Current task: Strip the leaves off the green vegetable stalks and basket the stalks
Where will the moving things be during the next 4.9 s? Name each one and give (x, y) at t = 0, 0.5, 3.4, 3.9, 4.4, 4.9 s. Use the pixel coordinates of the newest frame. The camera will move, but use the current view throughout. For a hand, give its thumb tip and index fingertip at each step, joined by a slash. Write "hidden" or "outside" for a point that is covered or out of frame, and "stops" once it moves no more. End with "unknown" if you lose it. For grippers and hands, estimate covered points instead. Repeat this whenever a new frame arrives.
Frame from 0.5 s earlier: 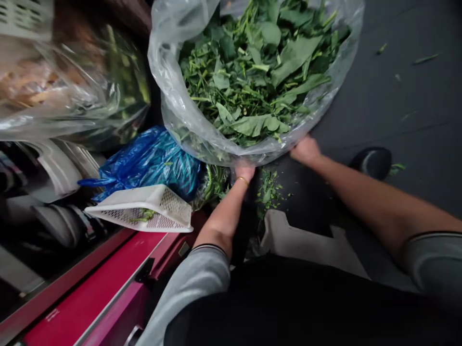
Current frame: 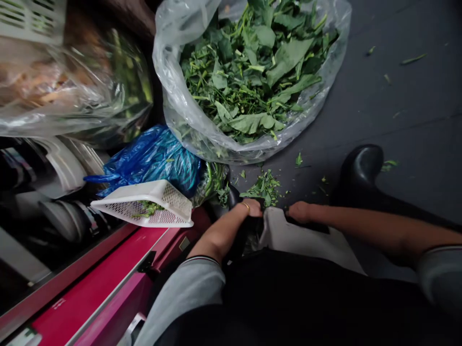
clear plastic bag of leaves: (251, 73) (251, 73) outside (210, 33) stops
handful of small green trimmings: (265, 187) (261, 173) hidden hidden hidden hidden
small bunch of leaf scraps: hidden hidden hidden hidden (245, 149) (266, 156)
left hand: (264, 191)/(262, 190) (265, 184)/(263, 183) outside unknown

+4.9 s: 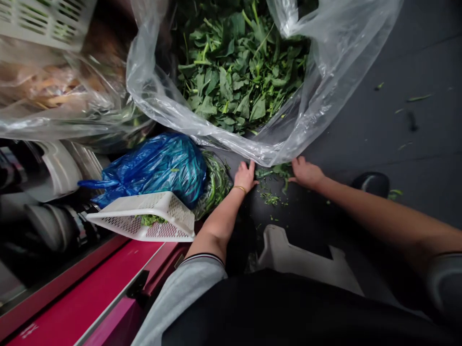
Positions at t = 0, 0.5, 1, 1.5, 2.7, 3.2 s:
small white basket of stalk pieces: (147, 218) (147, 218) (147, 218) (152, 235) (249, 166) (208, 121)
small bunch of leaf scraps: (273, 173) (239, 177) hidden hidden hidden hidden
left hand: (258, 183)/(255, 162) (242, 194)/(238, 184) (212, 192)/(215, 180) (96, 224)/(76, 219) (85, 313)/(83, 280) (250, 301)/(243, 257)
right hand: (290, 178)/(290, 160) (246, 198)/(236, 187) (286, 210)/(273, 189) (200, 207)/(196, 184) (301, 179)/(301, 182) (243, 126)/(244, 130)

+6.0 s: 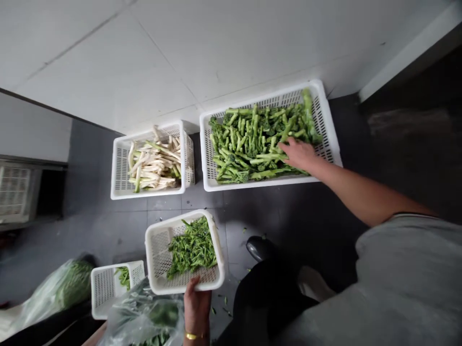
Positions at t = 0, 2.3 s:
small white basket of stalk pieces: (184, 252) (215, 335)
left hand: (201, 275)/(199, 274) (207, 306)/(205, 305)
right hand: (284, 161)/(282, 149) (335, 214)/(323, 212)

